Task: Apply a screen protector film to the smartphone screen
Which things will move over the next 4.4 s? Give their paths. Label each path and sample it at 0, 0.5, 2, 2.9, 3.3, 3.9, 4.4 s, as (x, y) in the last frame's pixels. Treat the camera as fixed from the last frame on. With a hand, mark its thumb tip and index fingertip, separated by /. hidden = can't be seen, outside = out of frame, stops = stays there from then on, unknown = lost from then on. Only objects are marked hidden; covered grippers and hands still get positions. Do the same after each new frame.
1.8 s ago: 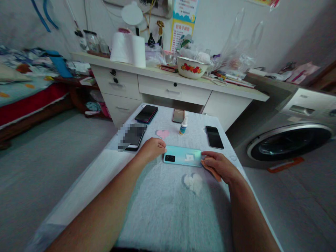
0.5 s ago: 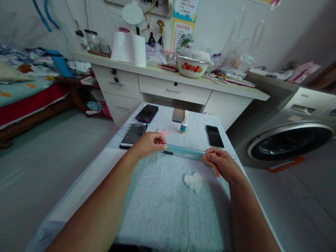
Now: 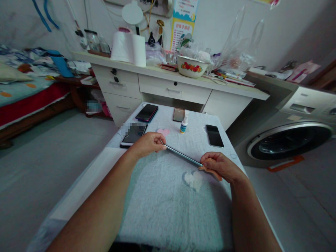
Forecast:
small orange cleaning cloth: (211, 172) (209, 173) (185, 162) (186, 164) (187, 161) (187, 165) (187, 162)
left hand: (165, 149)/(164, 146) (166, 148)/(165, 146) (168, 146)/(172, 142) (168, 147)/(171, 142) (168, 146)/(171, 142) (169, 146)/(172, 144) (171, 149)/(173, 144)
right hand: (203, 164)/(203, 163) (201, 167)/(197, 159) (187, 161)/(185, 161) (188, 168)/(185, 164) (190, 160)/(185, 161) (190, 165)/(185, 167) (190, 162)/(186, 163)

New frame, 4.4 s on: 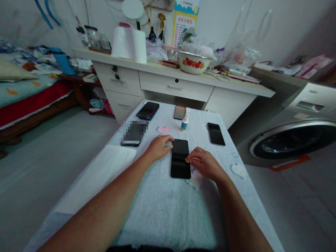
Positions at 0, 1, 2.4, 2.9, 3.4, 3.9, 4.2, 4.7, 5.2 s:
small orange cleaning cloth: (187, 160) (187, 155) (189, 155) (189, 151) (189, 148) (188, 144) (188, 147) hidden hidden
right hand: (190, 160)/(186, 162) (189, 155)/(185, 156) (191, 156)/(188, 155) (193, 149)/(191, 148) (191, 141)/(189, 141) (189, 144)/(187, 144) (189, 147)/(186, 147) (191, 141)/(187, 141) (188, 140)/(184, 141)

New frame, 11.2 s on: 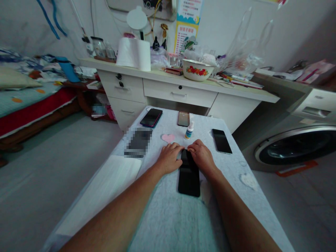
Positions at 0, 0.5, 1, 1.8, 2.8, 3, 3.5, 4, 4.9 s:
small orange cleaning cloth: hidden hidden hidden (200, 163) (197, 153) (198, 160) (201, 177) (197, 158) hidden
left hand: (179, 160)/(184, 149) (178, 166)/(184, 150) (179, 172)/(185, 150) (178, 166)/(178, 156) (180, 158)/(181, 150) (179, 157)/(181, 150) (180, 155)/(182, 147) stops
right hand: (190, 149)/(187, 150) (198, 152)/(195, 153) (199, 154)/(196, 154) (202, 164)/(198, 164) (198, 153)/(195, 153) (200, 160)/(197, 160) (202, 180)/(202, 178) (198, 158)/(196, 158) (187, 147)/(184, 148)

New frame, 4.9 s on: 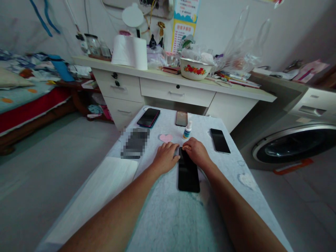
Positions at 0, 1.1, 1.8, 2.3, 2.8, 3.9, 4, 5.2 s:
small orange cleaning cloth: hidden hidden hidden hidden hidden (185, 172) (187, 164) (190, 175)
right hand: (185, 147)/(183, 149) (181, 147)/(179, 148) (181, 165)/(178, 168) (183, 157)/(179, 160) (189, 149)/(186, 151) (188, 170)/(184, 174) (189, 162)/(184, 165) (192, 176)/(189, 178)

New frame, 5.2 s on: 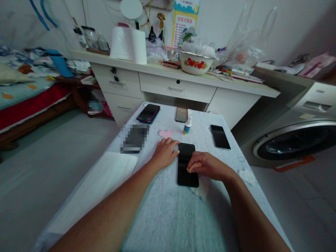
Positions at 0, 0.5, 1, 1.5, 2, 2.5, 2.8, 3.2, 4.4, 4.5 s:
small orange cleaning cloth: (190, 170) (189, 161) (190, 147) (194, 153) (199, 171) (194, 155) (194, 146) (190, 145) hidden hidden
right hand: (191, 171)/(188, 173) (192, 160)/(188, 162) (192, 145)/(188, 146) (197, 153)/(194, 153) (198, 178)/(198, 175) (195, 154)/(193, 153) (196, 145)/(195, 145) (192, 144)/(190, 145) (182, 148)/(178, 150) (182, 147)/(179, 147)

